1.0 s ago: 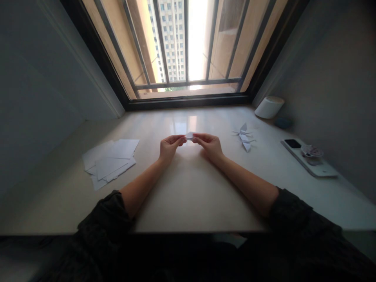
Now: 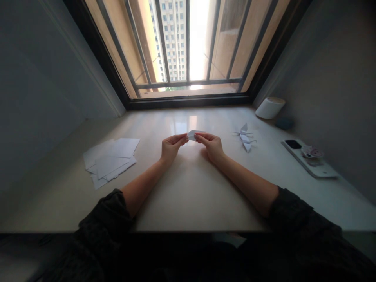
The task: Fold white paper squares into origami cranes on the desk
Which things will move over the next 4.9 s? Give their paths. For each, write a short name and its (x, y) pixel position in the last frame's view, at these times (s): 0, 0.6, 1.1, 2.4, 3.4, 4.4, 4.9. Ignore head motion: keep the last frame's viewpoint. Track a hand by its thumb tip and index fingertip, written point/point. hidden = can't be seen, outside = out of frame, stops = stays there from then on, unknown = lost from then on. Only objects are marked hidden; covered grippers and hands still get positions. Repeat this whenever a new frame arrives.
right hand: (196, 137)/(195, 134) (196, 137)/(195, 135) (196, 137)/(196, 135) (196, 138)/(196, 138) (197, 136)/(206, 135) (193, 140)/(198, 133) (192, 142)/(192, 137)

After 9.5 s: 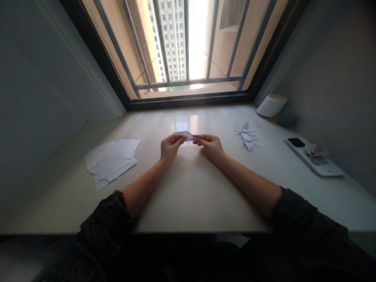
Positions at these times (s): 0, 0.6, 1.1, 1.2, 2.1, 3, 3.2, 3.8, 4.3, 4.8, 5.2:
left hand: (187, 138)/(185, 137) (187, 138)/(186, 137) (187, 138)/(186, 137) (187, 139)/(186, 137) (187, 138)/(172, 136) (185, 137)/(172, 137) (184, 137)/(172, 137) (187, 139)/(176, 137) (191, 141)/(187, 136) (190, 140)/(190, 140) (189, 140)/(189, 142)
right hand: (194, 139)/(194, 136) (194, 140)/(194, 136) (194, 140)/(193, 137) (194, 140)/(194, 137) (194, 139)/(195, 136) (192, 141)/(194, 136) (192, 140)/(192, 134) (191, 141)/(193, 145) (192, 140)/(193, 145) (192, 140)/(192, 143) (191, 142)/(192, 147)

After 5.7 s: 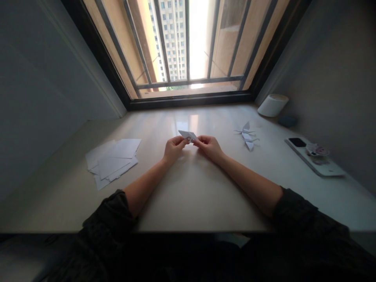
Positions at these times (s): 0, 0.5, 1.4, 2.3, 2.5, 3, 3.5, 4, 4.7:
left hand: (189, 139)/(190, 142) (186, 136)/(187, 139) (189, 139)/(178, 127) (191, 141)/(190, 136) (191, 141)/(191, 137) (189, 139)/(188, 136) stops
right hand: (192, 140)/(194, 146) (193, 140)/(191, 141) (195, 139)/(193, 136) (193, 142)/(192, 138) (193, 142)/(193, 138) (194, 141)/(195, 138) (194, 140)/(195, 137) stops

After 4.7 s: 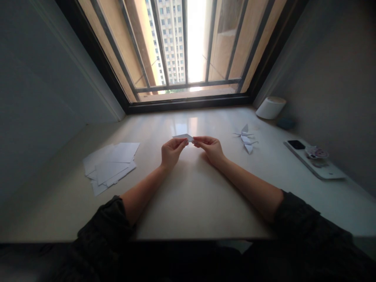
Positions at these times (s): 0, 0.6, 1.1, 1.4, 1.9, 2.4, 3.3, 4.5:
left hand: (187, 142)/(186, 139) (188, 142)/(183, 142) (187, 141)/(176, 128) (187, 141)/(178, 130) (187, 142)/(181, 133) (183, 140)/(176, 132) (188, 144)/(176, 129) (187, 142)/(187, 140)

